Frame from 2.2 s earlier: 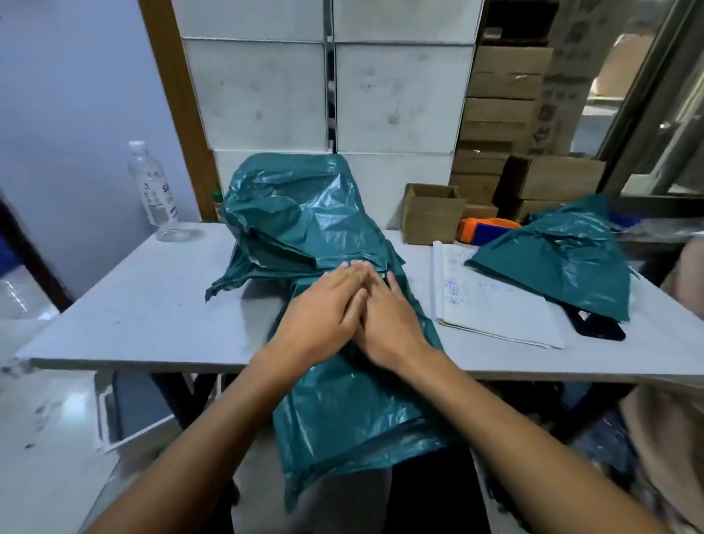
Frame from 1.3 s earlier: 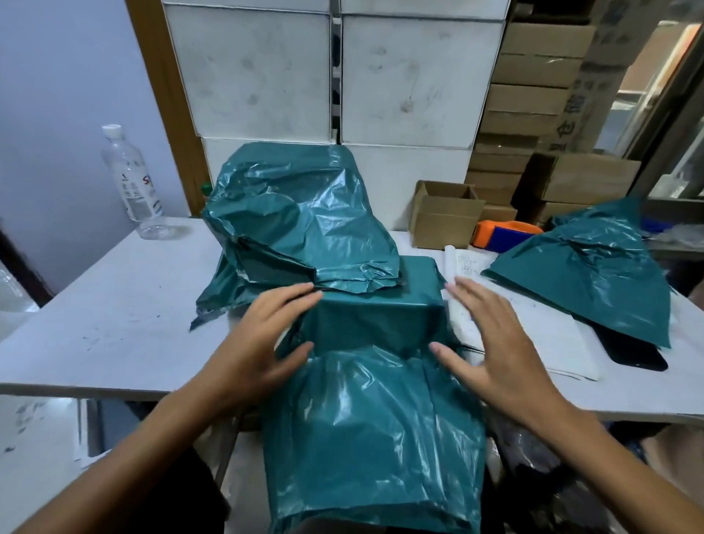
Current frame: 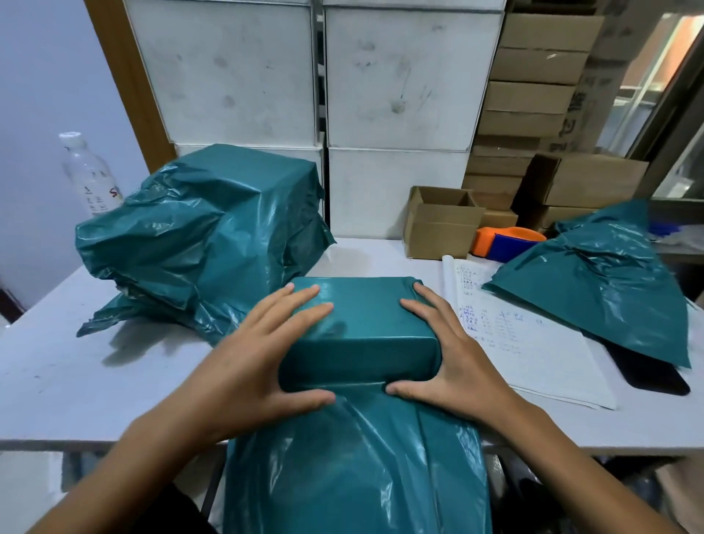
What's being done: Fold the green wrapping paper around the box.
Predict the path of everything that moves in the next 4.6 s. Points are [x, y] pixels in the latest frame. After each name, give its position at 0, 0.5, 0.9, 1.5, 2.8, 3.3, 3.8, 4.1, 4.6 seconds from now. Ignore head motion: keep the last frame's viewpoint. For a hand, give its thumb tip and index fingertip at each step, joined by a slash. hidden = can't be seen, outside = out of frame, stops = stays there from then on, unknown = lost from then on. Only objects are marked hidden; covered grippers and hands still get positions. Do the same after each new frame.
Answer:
box in green plastic wrap: [361, 333] [359, 333] [358, 333] [357, 330] [359, 315] [356, 317] [362, 313] [364, 313] [372, 313]
left hand: [333, 393]/[332, 304] [308, 384]/[299, 301] [212, 423]/[252, 374] [254, 431]/[287, 396] [277, 299]/[256, 336] [283, 274]/[277, 296] [291, 277]/[264, 275] [334, 281]/[353, 281] [360, 277]/[360, 257]
right hand: [386, 389]/[399, 297] [402, 386]/[413, 302] [505, 397]/[480, 373] [438, 443]/[407, 385] [436, 294]/[428, 309] [425, 281]/[437, 279] [425, 274]/[436, 255] [428, 278]/[422, 273] [422, 239]/[417, 233]

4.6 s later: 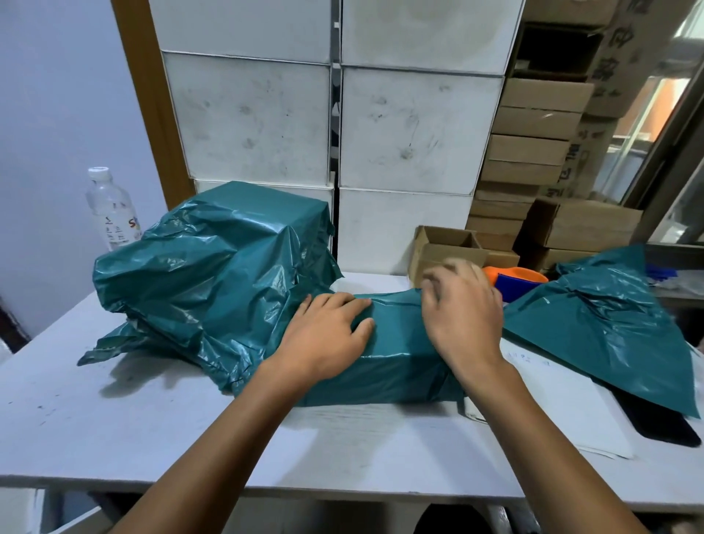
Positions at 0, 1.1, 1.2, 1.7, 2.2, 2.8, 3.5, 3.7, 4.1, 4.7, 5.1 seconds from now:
box in green plastic wrap: [380, 350] [371, 356] [371, 359] [381, 383] [373, 379] [355, 363] [348, 372] [348, 369] [348, 368] [345, 371] [345, 383]
left hand: [370, 315]/[369, 294] [330, 321]/[335, 291] [327, 327]/[332, 292] [337, 350]/[334, 311] [318, 329]/[329, 318] [310, 305]/[322, 288] [344, 320]/[346, 311] [315, 319]/[327, 317] [302, 320]/[315, 314] [300, 323]/[309, 330] [298, 304]/[316, 309]
right hand: [431, 280]/[425, 273] [403, 314]/[394, 314] [406, 316]/[394, 317] [423, 330]/[414, 316] [421, 333]/[407, 331] [405, 303]/[417, 282] [367, 322]/[379, 322] [382, 322]/[388, 323] [396, 328]/[394, 323] [395, 332]/[392, 337] [412, 305]/[403, 307]

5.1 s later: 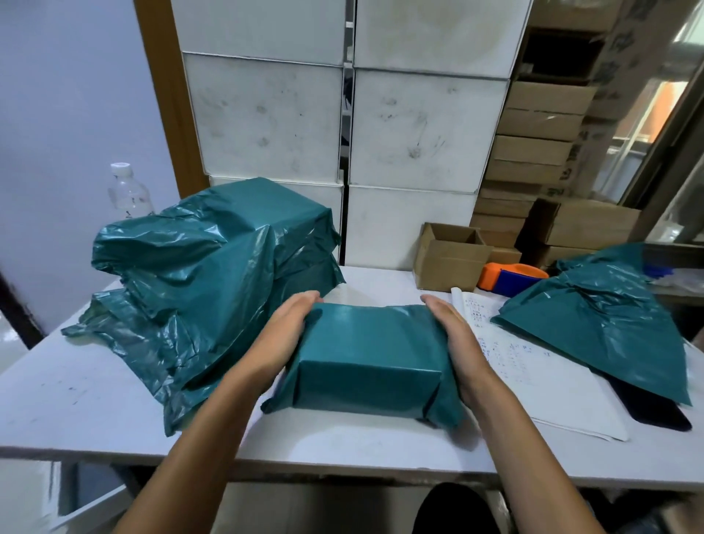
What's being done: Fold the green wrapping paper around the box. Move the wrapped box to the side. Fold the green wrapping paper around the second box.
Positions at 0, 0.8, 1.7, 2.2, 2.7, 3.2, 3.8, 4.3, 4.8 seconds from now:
box in green plastic wrap: [368, 359] [394, 299] [361, 274] [364, 251] stops
box in green plastic wrap: [242, 244] [243, 239] [201, 225] [207, 232] [274, 274] [372, 339] [361, 299] [359, 288] [361, 289]
box in green plastic wrap: [231, 317] [219, 311] [217, 298] [222, 299] [215, 280] stops
left hand: [314, 294]/[330, 299] [321, 291]/[322, 249] [215, 288]/[209, 219] [219, 246]/[221, 221] [340, 333]/[338, 279] [339, 340]/[351, 307] [334, 310]/[339, 280] [335, 298]/[340, 269] [352, 285]/[353, 268]
right hand: [422, 296]/[412, 298] [416, 320]/[409, 294] [382, 288]/[377, 268] [339, 257]/[341, 237] [346, 258]/[346, 268] [414, 302]/[412, 304] [397, 279]/[404, 268] [402, 264]/[402, 263] [372, 279]/[376, 264]

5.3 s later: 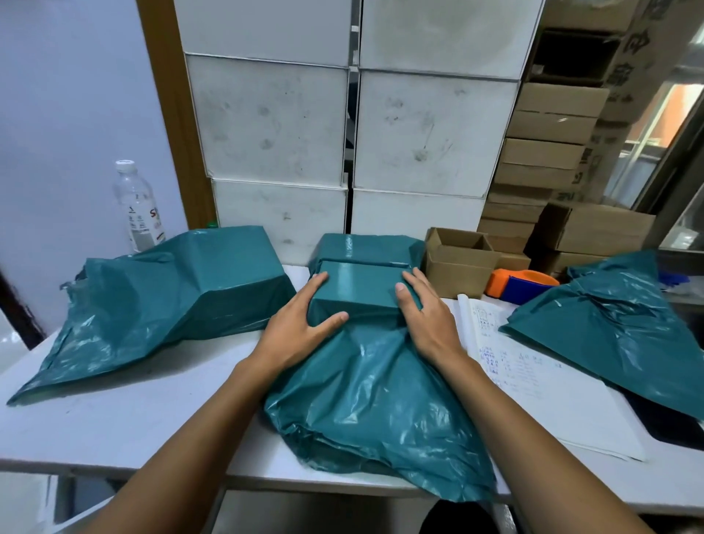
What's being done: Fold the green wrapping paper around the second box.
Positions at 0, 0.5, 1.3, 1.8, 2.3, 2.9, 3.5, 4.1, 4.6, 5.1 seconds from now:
box in green plastic wrap: [361, 297] [366, 308] [363, 310] [365, 316] [366, 306] [369, 302] [372, 300] [370, 295] [371, 315] [370, 336]
left hand: [347, 315]/[325, 271] [344, 351]/[318, 276] [334, 338]/[289, 267] [256, 390]/[311, 365] [301, 382]/[327, 348] [317, 351]/[325, 333] [325, 278]/[322, 280] [332, 258]/[336, 261] [326, 274]/[328, 281] [321, 287]/[310, 280]
right hand: [399, 283]/[402, 271] [375, 348]/[417, 279] [402, 327]/[444, 276] [459, 393]/[432, 367] [432, 379]/[403, 351] [429, 355]/[418, 342] [430, 297]/[432, 289] [412, 276]/[417, 293] [427, 276]/[425, 289] [419, 310]/[442, 299]

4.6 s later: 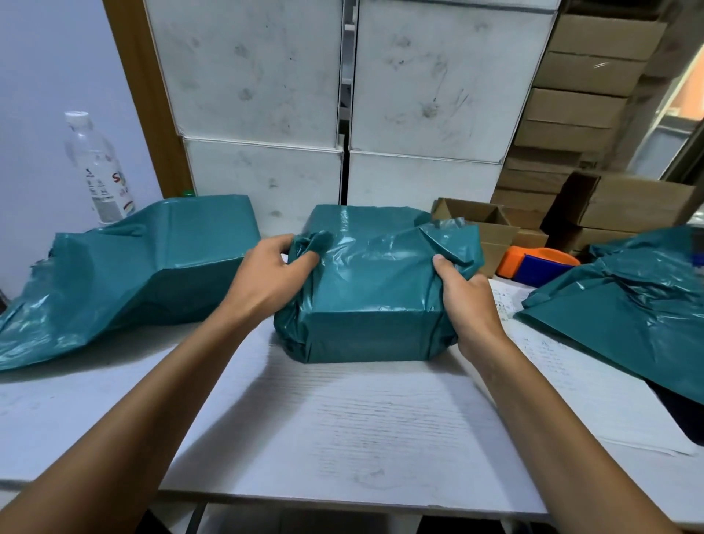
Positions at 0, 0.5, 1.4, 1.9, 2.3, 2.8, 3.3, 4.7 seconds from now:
box in green plastic wrap: [368, 299] [367, 323] [362, 327] [360, 333] [360, 338] [367, 339] [366, 344] [361, 343]
left hand: [316, 250]/[318, 258] [310, 265]/[297, 258] [298, 265]/[295, 284] [303, 273]/[314, 284] [303, 272]/[311, 287] [403, 311]/[404, 293] [406, 313]/[387, 276] [317, 293]/[323, 288]
right hand: [435, 254]/[432, 269] [425, 294]/[451, 280] [425, 284]/[415, 282] [419, 289]/[396, 296] [420, 297]/[395, 297] [423, 295]/[406, 295] [414, 261]/[420, 232] [405, 301]/[401, 291]

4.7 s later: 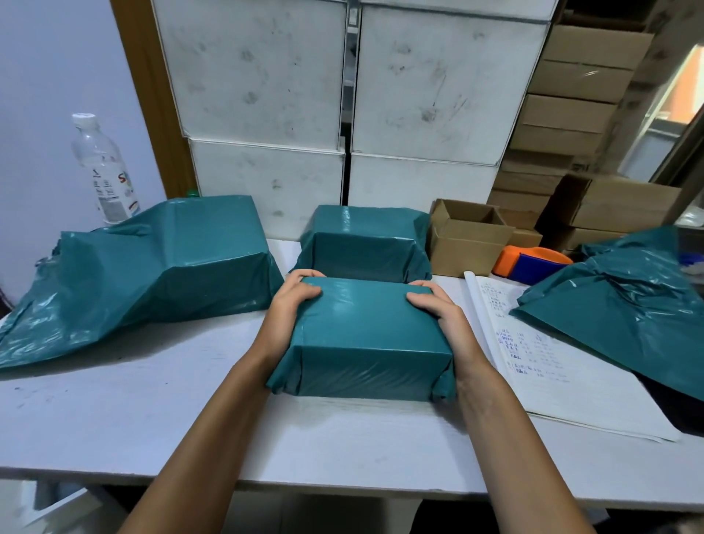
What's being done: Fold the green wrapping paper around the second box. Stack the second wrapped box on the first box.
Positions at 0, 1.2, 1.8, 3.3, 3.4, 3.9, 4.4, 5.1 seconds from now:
box in green plastic wrap: [365, 338] [366, 344] [368, 346] [366, 352] [366, 353] [367, 358] [381, 178] [374, 198]
left hand: [322, 290]/[328, 285] [299, 269]/[323, 279] [311, 383]/[301, 325] [336, 286]/[328, 310] [335, 285]/[327, 307] [321, 296]/[324, 304] [347, 127]/[346, 139] [345, 144]/[342, 152]
right hand: [406, 298]/[402, 288] [424, 289]/[413, 279] [420, 375]/[432, 316] [406, 298]/[404, 304] [406, 301]/[406, 304] [412, 302]/[401, 309] [414, 134]/[414, 145] [411, 154]/[422, 163]

